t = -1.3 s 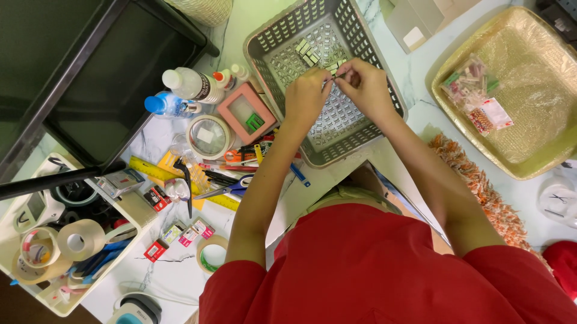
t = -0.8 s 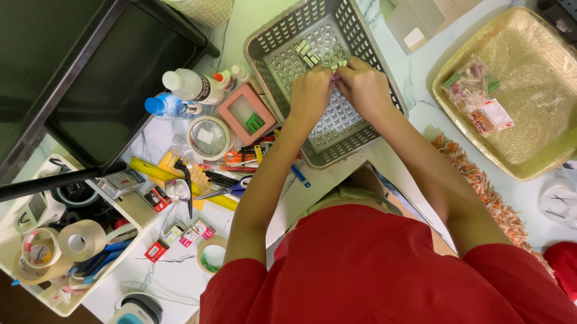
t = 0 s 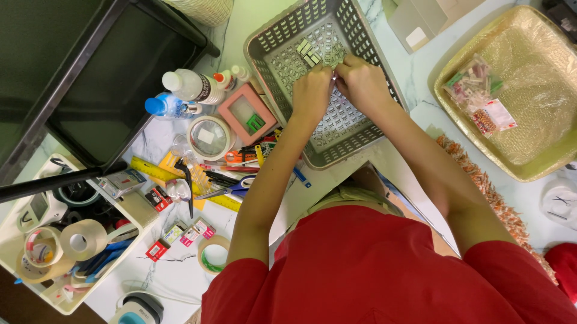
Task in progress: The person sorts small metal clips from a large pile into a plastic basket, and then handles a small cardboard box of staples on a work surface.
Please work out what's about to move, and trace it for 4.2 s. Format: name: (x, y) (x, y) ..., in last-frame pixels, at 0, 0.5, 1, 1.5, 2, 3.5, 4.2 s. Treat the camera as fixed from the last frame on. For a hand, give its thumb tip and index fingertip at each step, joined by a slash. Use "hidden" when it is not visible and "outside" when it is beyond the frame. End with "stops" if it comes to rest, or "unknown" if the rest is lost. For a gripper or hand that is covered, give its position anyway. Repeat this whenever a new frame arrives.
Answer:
red staple wire box: (156, 249) (156, 249) (156, 249) (156, 249) (156, 249) (156, 249) (204, 93)
bunch of metal staple strips: (334, 73) (334, 72) (334, 70) (333, 72) (309, 75) stops
left hand: (332, 78)/(328, 79) (332, 77)/(327, 78) (331, 77)/(326, 79) (332, 84)/(324, 70) (314, 94)/(310, 83) (266, 106)/(259, 88) (234, 97)/(217, 77)
right hand: (340, 83)/(342, 77) (339, 79)/(343, 76) (339, 81)/(344, 76) (344, 78)/(346, 75) (329, 94)/(333, 86) (294, 109)/(283, 88) (266, 118)/(253, 89)

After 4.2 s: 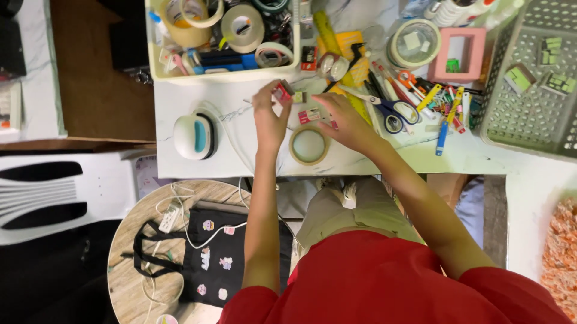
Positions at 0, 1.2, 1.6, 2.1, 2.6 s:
red staple wire box: (282, 93) (313, 118) (310, 121) (312, 124) (311, 128)
small cardboard staple tray: (518, 78) (518, 78) (338, 110) (339, 121) (339, 125)
left hand: (289, 101)/(278, 81) (316, 126)/(310, 102) (313, 128)/(307, 104) (315, 130)/(309, 104) (314, 134)/(311, 108)
right hand: (319, 126)/(313, 97) (344, 108)/(347, 93) (340, 117)/(337, 97) (341, 127)/(333, 106) (338, 130)/(332, 109)

